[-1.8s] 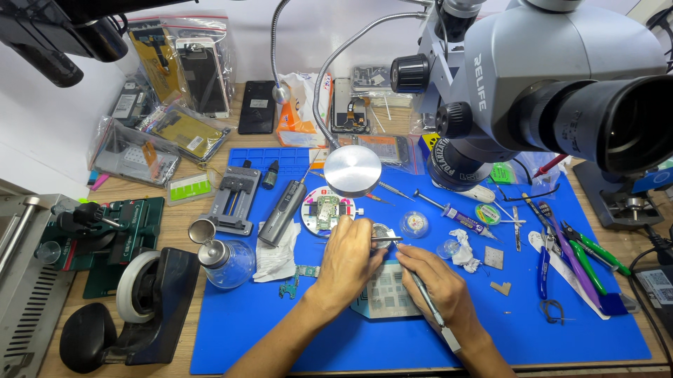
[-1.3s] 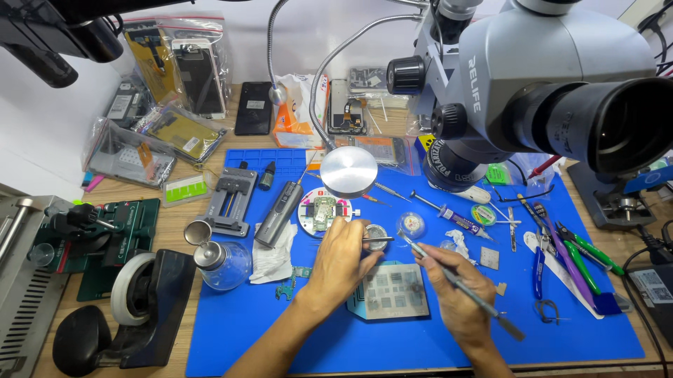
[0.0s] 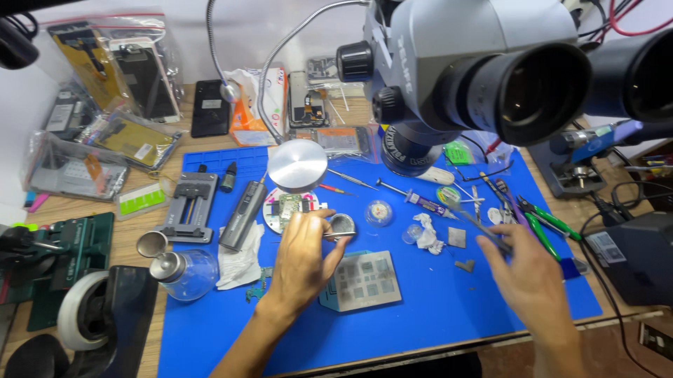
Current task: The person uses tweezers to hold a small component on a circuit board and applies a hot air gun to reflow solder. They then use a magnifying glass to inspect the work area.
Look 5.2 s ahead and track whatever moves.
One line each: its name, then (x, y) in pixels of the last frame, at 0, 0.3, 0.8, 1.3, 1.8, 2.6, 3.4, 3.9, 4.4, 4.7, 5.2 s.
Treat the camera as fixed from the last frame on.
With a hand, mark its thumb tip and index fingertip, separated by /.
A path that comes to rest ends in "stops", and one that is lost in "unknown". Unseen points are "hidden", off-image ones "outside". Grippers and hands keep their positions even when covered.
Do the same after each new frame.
metal tweezers: (334, 234) (334, 266) (285, 277) (287, 268) (290, 275) (283, 281) stops
long metal scraper tool: (478, 226) (466, 226) (471, 227) (452, 231) stops
white handheld magnifier: (435, 175) (435, 175) (435, 175) (430, 173) (473, 191) (376, 295) (373, 295) (371, 294) (374, 293) (464, 255) (433, 174)
left hand: (348, 237)/(327, 236) (343, 263)/(346, 255) (270, 275)/(295, 269) (286, 267)/(293, 261) (287, 269)/(289, 265) (295, 276)/(296, 273) (298, 276)/(299, 272) (298, 275)/(298, 273) (298, 274)/(299, 272) (296, 275)/(297, 272) (292, 276)/(294, 273)
right hand: (481, 241)/(490, 233) (475, 224)/(479, 210) (500, 224)/(502, 241) (418, 183)/(431, 175) (466, 206)/(477, 176) (371, 308)/(373, 279) (371, 307)/(372, 277) (370, 306)/(371, 276) (372, 304)/(375, 276) (451, 266)/(470, 241) (423, 174)/(433, 161)

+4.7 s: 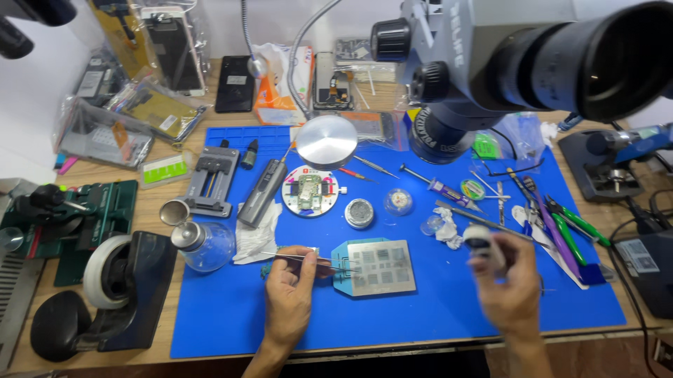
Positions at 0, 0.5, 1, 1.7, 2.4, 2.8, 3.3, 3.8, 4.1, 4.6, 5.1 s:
metal tweezers: (306, 260) (304, 262) (294, 259) (292, 260) (293, 262) (293, 262) (303, 263) (298, 262) (306, 266) (301, 262) (312, 266)
white handheld magnifier: (486, 250) (458, 166) (454, 171) stops
left hand: (313, 256)/(313, 253) (308, 256)/(310, 253) (298, 255)/(300, 253) (298, 257)/(301, 253) (298, 257)/(302, 254) (299, 257)/(303, 253) (310, 260)/(310, 253) (311, 260)/(311, 253) (302, 260)/(311, 253) (307, 258)/(301, 246) (312, 260)/(311, 255)
right hand: (472, 259)/(493, 236) (448, 164)/(459, 152) (399, 238)/(379, 227) (396, 248)/(393, 244) (373, 278)/(371, 258) (370, 280)/(368, 258) (423, 264)/(421, 257) (430, 265)/(428, 259) stops

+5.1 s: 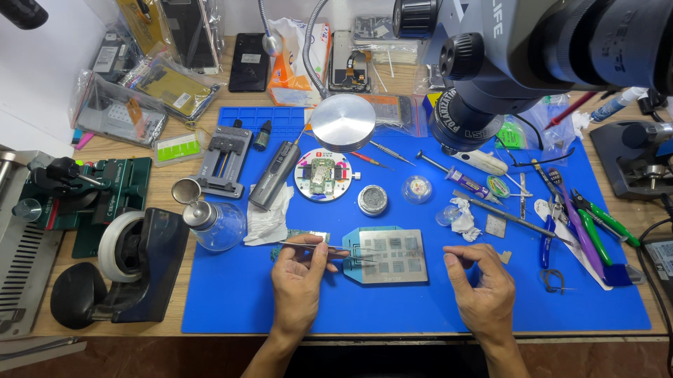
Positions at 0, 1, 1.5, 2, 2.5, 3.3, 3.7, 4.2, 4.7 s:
metal tweezers: (324, 251) (311, 246) (307, 247) (306, 246) (325, 271) (304, 259) (311, 264) (299, 266) (303, 262)
left hand: (324, 245)/(323, 240) (308, 239)/(310, 235) (304, 240)/(304, 235) (303, 240)/(304, 235) (359, 276)/(360, 257) (328, 254)/(342, 244) (351, 264)/(354, 272) (313, 244)/(340, 270) (293, 242)/(322, 232)
right hand: (449, 258)/(446, 250) (413, 266)/(411, 253) (381, 263)/(380, 241) (381, 263)/(385, 248) (384, 271)/(382, 264) (362, 257)/(358, 249) (352, 281)/(347, 260) (398, 259)/(397, 238) (386, 263)/(377, 243)

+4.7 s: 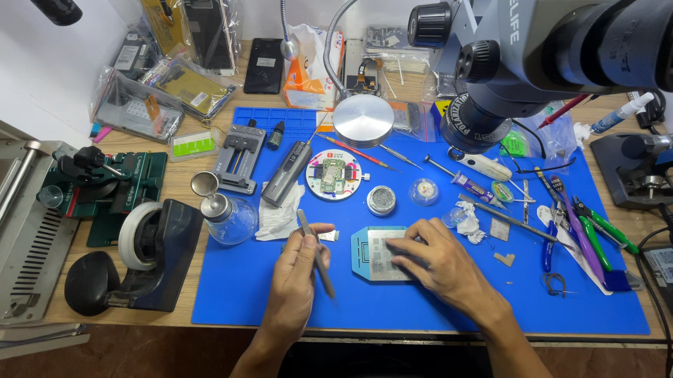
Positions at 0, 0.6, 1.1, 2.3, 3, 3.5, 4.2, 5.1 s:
metal tweezers: (317, 255) (335, 241) (336, 243) (337, 242) (336, 241) (337, 241) (338, 242) (334, 237)
left hand: (307, 235)/(335, 227) (330, 233)/(329, 229) (333, 237)/(330, 227) (336, 236)/(332, 232) (336, 236)/(331, 233) (337, 236)/(333, 232) (336, 235)/(333, 233) (330, 232)/(325, 227)
right hand: (395, 260)/(386, 241) (445, 257)/(440, 249) (451, 259)/(449, 251) (451, 261)/(449, 253) (452, 262)/(450, 254) (465, 262)/(464, 254) (515, 266)/(514, 259) unknown

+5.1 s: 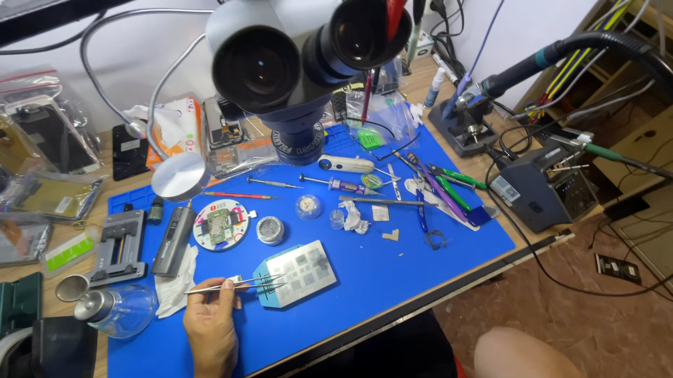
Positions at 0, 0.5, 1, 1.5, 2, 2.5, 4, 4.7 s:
black and teal hot air gun: (515, 75) (520, 72) (553, 55) (552, 173) (400, 248) (362, 261) (343, 255) (341, 255)

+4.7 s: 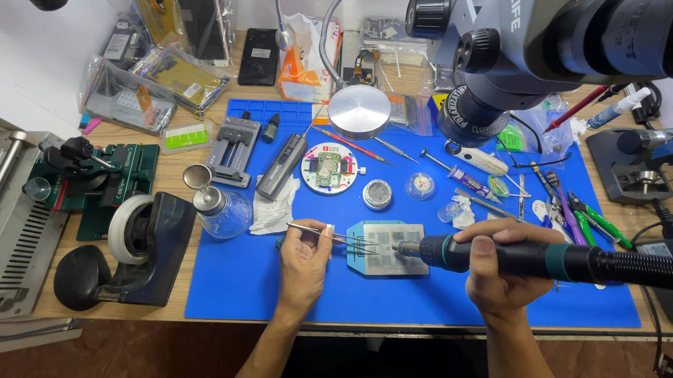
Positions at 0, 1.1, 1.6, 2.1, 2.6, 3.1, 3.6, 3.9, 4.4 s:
black and teal hot air gun: (503, 256) (496, 259) (496, 258) (497, 260) (496, 258) (481, 259) (483, 258) (490, 261) (501, 266)
right hand: (482, 236)/(508, 235) (475, 239)/(501, 236) (476, 238)/(500, 237) (476, 240)/(502, 236) (475, 238)/(501, 235) (459, 240)/(485, 237) (460, 239)/(485, 236) (469, 240)/(496, 238) (481, 246)/(506, 244)

